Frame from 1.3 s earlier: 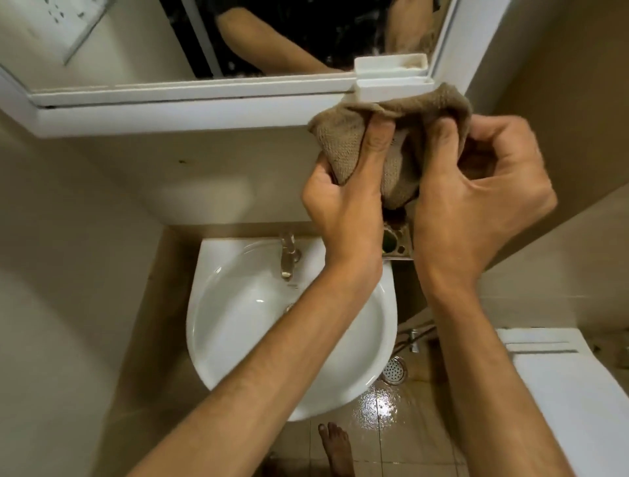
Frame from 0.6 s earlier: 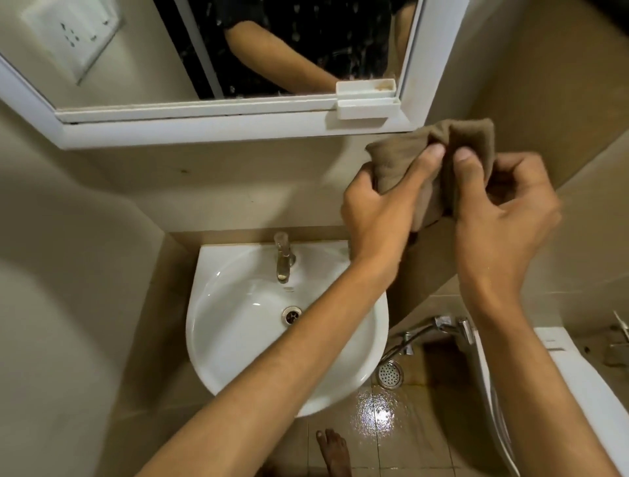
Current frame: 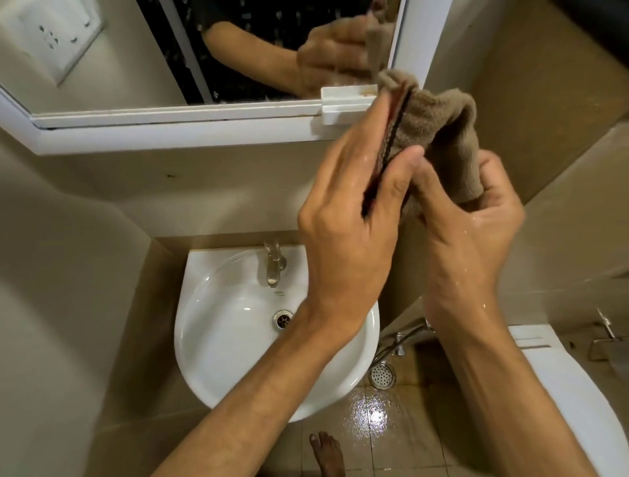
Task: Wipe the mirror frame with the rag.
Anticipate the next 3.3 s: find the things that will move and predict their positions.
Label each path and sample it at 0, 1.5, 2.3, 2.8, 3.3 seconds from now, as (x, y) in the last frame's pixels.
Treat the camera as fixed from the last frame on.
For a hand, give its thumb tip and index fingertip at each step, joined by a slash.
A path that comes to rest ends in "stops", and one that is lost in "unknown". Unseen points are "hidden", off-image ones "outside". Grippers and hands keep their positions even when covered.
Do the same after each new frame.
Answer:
brown rag with red stripe: (432, 136) (420, 178) (405, 176) (432, 132) (423, 145)
left hand: (392, 157)/(363, 113) (370, 155)/(382, 131) (362, 160)/(356, 150) unknown
right hand: (412, 161)/(433, 168) (425, 169)/(432, 167) (405, 164)/(411, 168) (437, 129)/(449, 135) (411, 152)/(416, 156)

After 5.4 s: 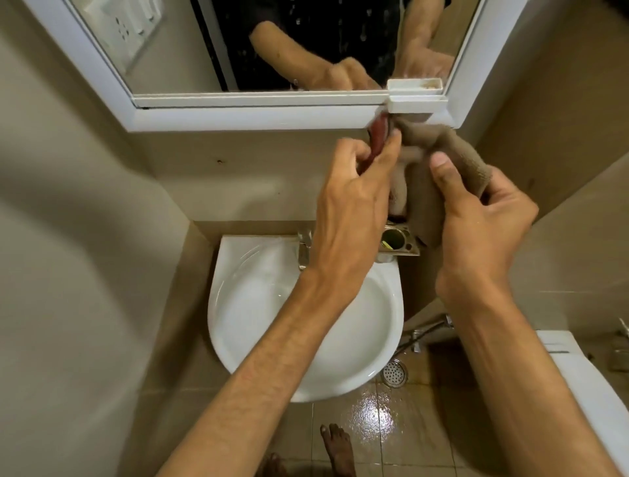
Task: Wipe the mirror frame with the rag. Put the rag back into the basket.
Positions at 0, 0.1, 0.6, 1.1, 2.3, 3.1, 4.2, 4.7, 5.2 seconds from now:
brown rag with red stripe: (423, 172) (423, 197) (553, 347) outside outside outside outside hidden outside
left hand: (375, 172)/(379, 159) (380, 195)/(385, 169) (491, 321)/(471, 293) (498, 399)/(546, 447) outside outside outside unknown
right hand: (439, 159)/(439, 168) (446, 177)/(446, 184) (579, 323)/(575, 318) outside outside outside unknown

